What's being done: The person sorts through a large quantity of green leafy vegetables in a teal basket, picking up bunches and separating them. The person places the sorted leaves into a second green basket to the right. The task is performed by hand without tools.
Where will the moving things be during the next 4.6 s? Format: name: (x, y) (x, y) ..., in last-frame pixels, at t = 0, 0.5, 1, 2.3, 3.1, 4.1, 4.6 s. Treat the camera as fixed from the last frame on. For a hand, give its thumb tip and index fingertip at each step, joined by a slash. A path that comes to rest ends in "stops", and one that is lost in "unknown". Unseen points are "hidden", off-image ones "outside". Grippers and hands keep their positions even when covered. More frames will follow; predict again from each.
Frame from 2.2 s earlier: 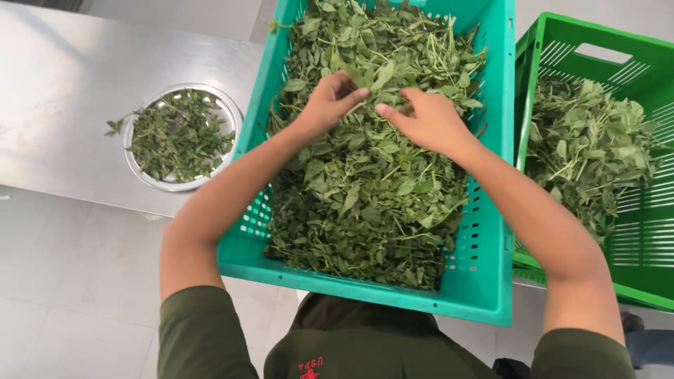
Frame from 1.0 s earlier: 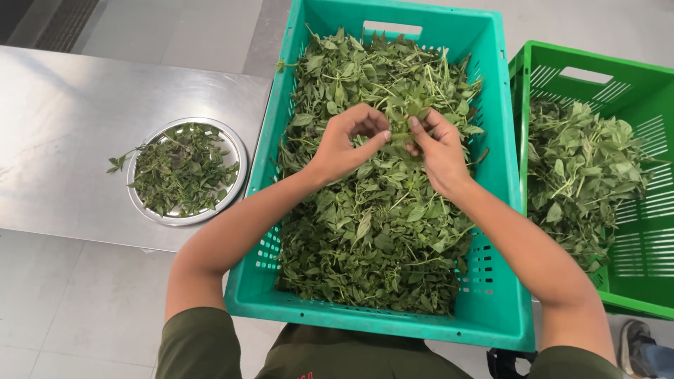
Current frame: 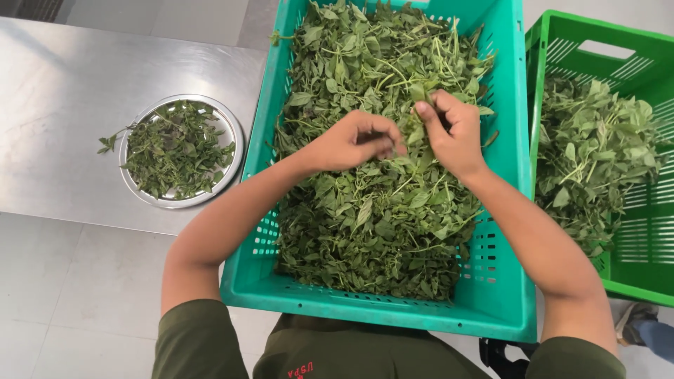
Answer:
small leafy green sprig: (421, 107) (405, 122) (462, 95) hidden hidden hidden hidden
bunch of broad green leaves: hidden hidden hidden (394, 118) (434, 72) (432, 101) (429, 114)
left hand: (392, 151)/(398, 157) (397, 131)/(401, 121) (401, 217)/(400, 213) (360, 121)/(362, 116) (389, 50)/(388, 46) (409, 78)/(397, 61) (410, 90)/(421, 73)
right hand: (417, 106)/(427, 120) (406, 118)/(414, 120) (471, 72)/(447, 98) (398, 136)/(400, 124) (431, 99)/(430, 86) (433, 101)/(435, 88) (421, 108)/(425, 106)

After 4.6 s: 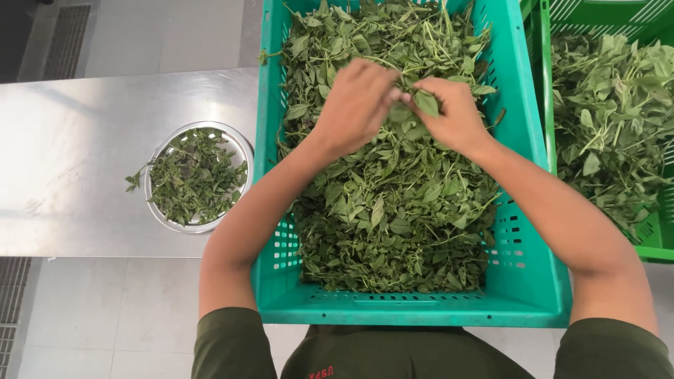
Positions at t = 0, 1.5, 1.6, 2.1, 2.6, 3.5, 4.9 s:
bunch of broad green leaves: (413, 105) (418, 99) (415, 95) (415, 118) (407, 108) (428, 47) (427, 58)
left hand: (387, 87)/(394, 67) (392, 98)/(393, 117) (376, 84)/(385, 92) (403, 101)/(383, 107) (393, 80)/(384, 99) (372, 33)/(378, 45) (408, 74)/(404, 68)
right hand: (406, 100)/(410, 97) (424, 81)/(416, 74) (422, 81)/(419, 77) (416, 112)/(410, 110) (403, 111)/(403, 110) (455, 3)/(452, 22) (441, 72)/(446, 65)

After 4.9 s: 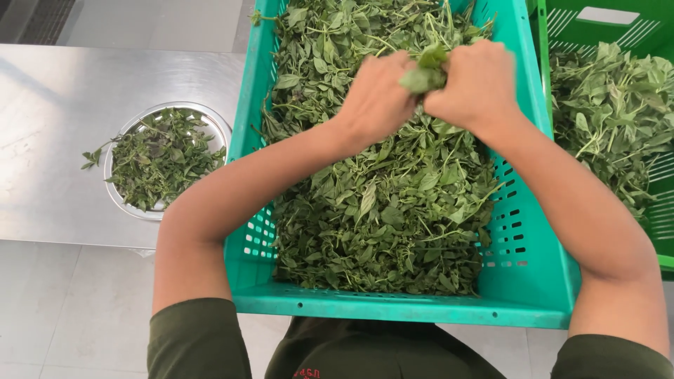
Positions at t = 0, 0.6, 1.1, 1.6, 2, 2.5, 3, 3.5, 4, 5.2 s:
bunch of broad green leaves: (430, 72) (460, 57) (634, 15) hidden hidden hidden hidden hidden hidden hidden
leafy sprig with long pale stem: hidden hidden hidden hidden hidden (402, 134) (408, 128) (417, 109) (445, 108) (439, 158)
left hand: (411, 84)/(408, 78) (406, 86)/(404, 96) (407, 185)/(391, 179) (397, 115)/(385, 111) (392, 116)/(390, 111) (399, 110)/(396, 116) (400, 116)/(400, 96) (399, 116)/(391, 80) (405, 104)/(402, 98) (403, 148)/(396, 162)
right hand: (441, 86)/(446, 80) (438, 42)/(453, 68) (631, 5)/(632, 4) (592, 61)/(658, 20) (407, 119)/(402, 86) (400, 129)/(408, 120) (417, 116)/(414, 109) (427, 100)/(427, 100) (443, 104)/(434, 92) (437, 145)/(436, 155)

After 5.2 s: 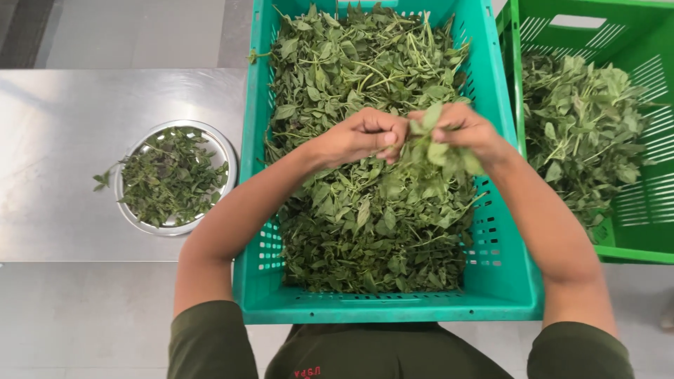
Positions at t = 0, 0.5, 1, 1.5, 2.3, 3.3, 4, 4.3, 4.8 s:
leafy sprig with long pale stem: (432, 149) (414, 112) (431, 102) (454, 113) (442, 144) (445, 165) (424, 132) (420, 165) hidden
left hand: (395, 141)/(389, 155) (390, 110)/(395, 113) (395, 101)/(395, 96) (413, 124)/(417, 88) (394, 216)/(404, 203) (398, 185)/(390, 195) (401, 121)/(395, 117) (395, 149)/(393, 151) (375, 168)/(385, 170)
right hand: (430, 136)/(429, 146) (441, 77)/(425, 88) (447, 67)/(434, 68) (465, 58)/(450, 60) (427, 123)/(428, 120) (433, 143)/(444, 151) (405, 131)/(408, 127) (410, 162)/(412, 161) unknown

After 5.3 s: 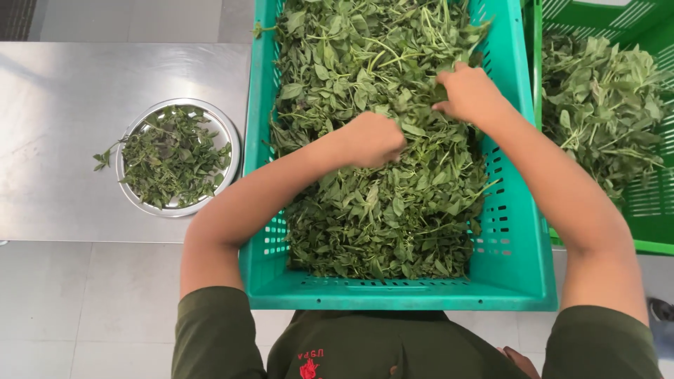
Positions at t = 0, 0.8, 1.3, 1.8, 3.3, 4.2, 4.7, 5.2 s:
bunch of leafy green stems: (440, 93) (387, 65) (419, 66) (408, 65) (479, 75) (617, 40) (599, 106) (599, 106)
large clump of leafy greens: hidden hidden hidden hidden hidden hidden (359, 124) (359, 140)
left hand: (393, 162)/(387, 153) (385, 66)/(379, 71) (399, 102)/(396, 83) (391, 74)/(390, 76) (392, 189)/(408, 192) (373, 72)/(370, 66) (351, 54)/(347, 42) (341, 44)/(336, 35)
right hand: (431, 107)/(442, 78) (413, 91)/(434, 46) (443, 72)/(453, 63) (436, 73)/(495, 28) (467, 53)/(453, 72) (623, 33)/(654, 19) (349, 126)/(352, 83) (396, 123)/(370, 98)

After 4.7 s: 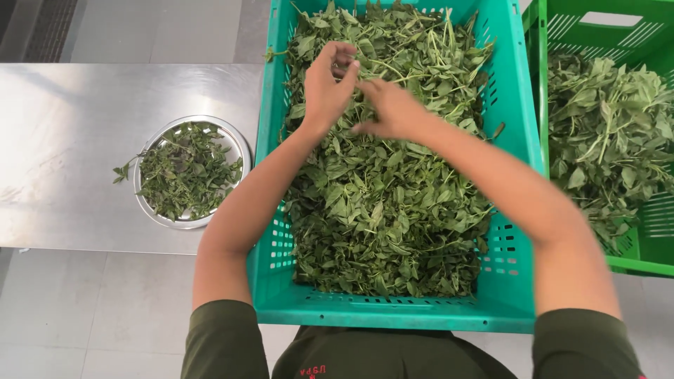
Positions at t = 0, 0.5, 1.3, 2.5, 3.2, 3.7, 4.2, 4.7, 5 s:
large clump of leafy greens: (366, 132) (367, 147) hidden hidden hidden hidden hidden hidden hidden
bushy light green sprig: hidden hidden hidden (405, 85) (412, 81) (412, 83) (415, 89) (414, 104) (410, 142)
left hand: (358, 64)/(354, 52) (348, 54)/(344, 46) (357, 60)/(354, 51) (379, 78)/(383, 52) (382, 76)/(381, 73) (385, 91)/(391, 58) (396, 99)/(391, 89) (403, 105)/(405, 87) (401, 127)/(397, 127)
right hand: (357, 133)/(359, 91) (403, 130)/(377, 106) (393, 164)/(383, 145) (425, 89)/(422, 91) (444, 79)/(441, 74) (437, 86)/(434, 80) (433, 87)/(435, 68) (423, 101)/(420, 92) (418, 132)/(416, 129)

